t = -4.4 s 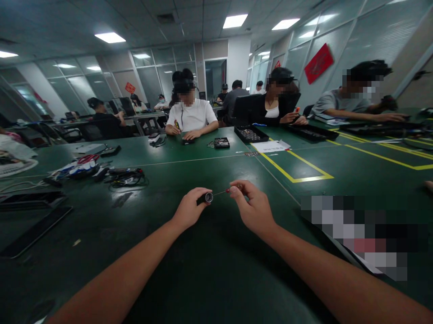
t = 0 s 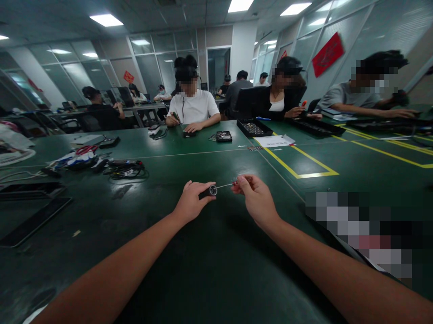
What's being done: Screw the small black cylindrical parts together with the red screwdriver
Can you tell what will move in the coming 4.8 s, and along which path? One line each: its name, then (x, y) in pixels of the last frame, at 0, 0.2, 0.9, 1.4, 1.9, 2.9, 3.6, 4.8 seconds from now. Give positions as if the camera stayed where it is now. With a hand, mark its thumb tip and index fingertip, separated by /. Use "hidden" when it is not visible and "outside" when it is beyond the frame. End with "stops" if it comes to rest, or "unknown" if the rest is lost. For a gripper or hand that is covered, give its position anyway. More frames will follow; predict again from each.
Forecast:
right hand: (239, 176)/(237, 180) (239, 177)/(237, 181) (232, 180)/(237, 199) (231, 188)/(229, 187) (232, 185)/(228, 178) (246, 173)/(243, 182) (239, 175)/(236, 181) (236, 174)/(245, 198)

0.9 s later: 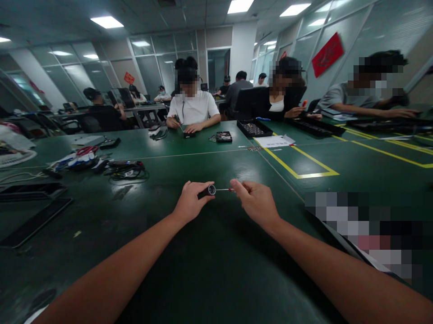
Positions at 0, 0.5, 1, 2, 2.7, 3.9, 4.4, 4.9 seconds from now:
right hand: (231, 180)/(237, 199) (230, 188)/(229, 187) (232, 186)/(228, 179) (246, 173)/(243, 183) (239, 176)/(236, 182) (236, 175)/(245, 198) (231, 180)/(246, 202) (228, 186)/(235, 198)

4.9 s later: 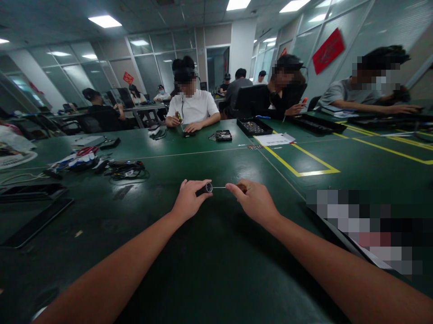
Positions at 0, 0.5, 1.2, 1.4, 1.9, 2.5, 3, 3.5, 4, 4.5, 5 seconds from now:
right hand: (228, 184)/(235, 196) (236, 177)/(227, 181) (235, 183)/(231, 179) (233, 180)/(235, 182) (242, 172)/(241, 182) (234, 175)/(241, 196) (234, 178)/(229, 182) (237, 178)/(233, 180) (242, 172)/(242, 180) (236, 174)/(244, 194) (235, 174)/(244, 196)

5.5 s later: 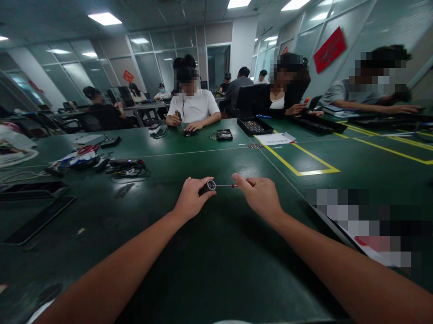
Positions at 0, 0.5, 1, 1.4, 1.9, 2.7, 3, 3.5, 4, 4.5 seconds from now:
right hand: (234, 174)/(247, 197) (233, 174)/(245, 198) (229, 180)/(240, 198) (231, 181)/(231, 185) (240, 173)/(239, 177) (237, 174)/(235, 178) (232, 176)/(235, 186) (230, 182)/(227, 186) (232, 181)/(228, 184) (242, 178)/(243, 177)

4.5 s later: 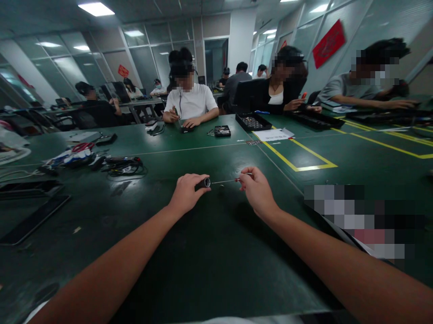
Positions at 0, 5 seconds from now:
small red screwdriver: (234, 180) (226, 185)
right hand: (240, 174)/(242, 173) (229, 176)/(229, 180)

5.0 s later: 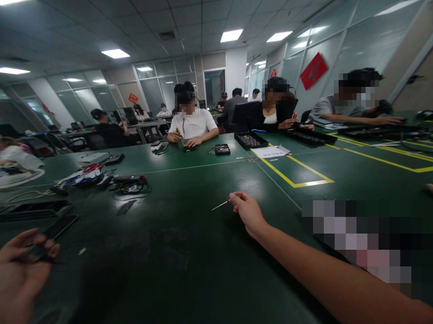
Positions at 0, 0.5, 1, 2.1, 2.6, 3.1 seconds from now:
small black cylindrical part with silver rim: hidden (159, 188) (197, 209) (201, 208) stops
right hand: (229, 194)/(230, 197) (230, 192)/(229, 197) (231, 190)/(229, 197) (225, 195)/(239, 217) (226, 202)/(220, 202) (226, 203)/(220, 195)

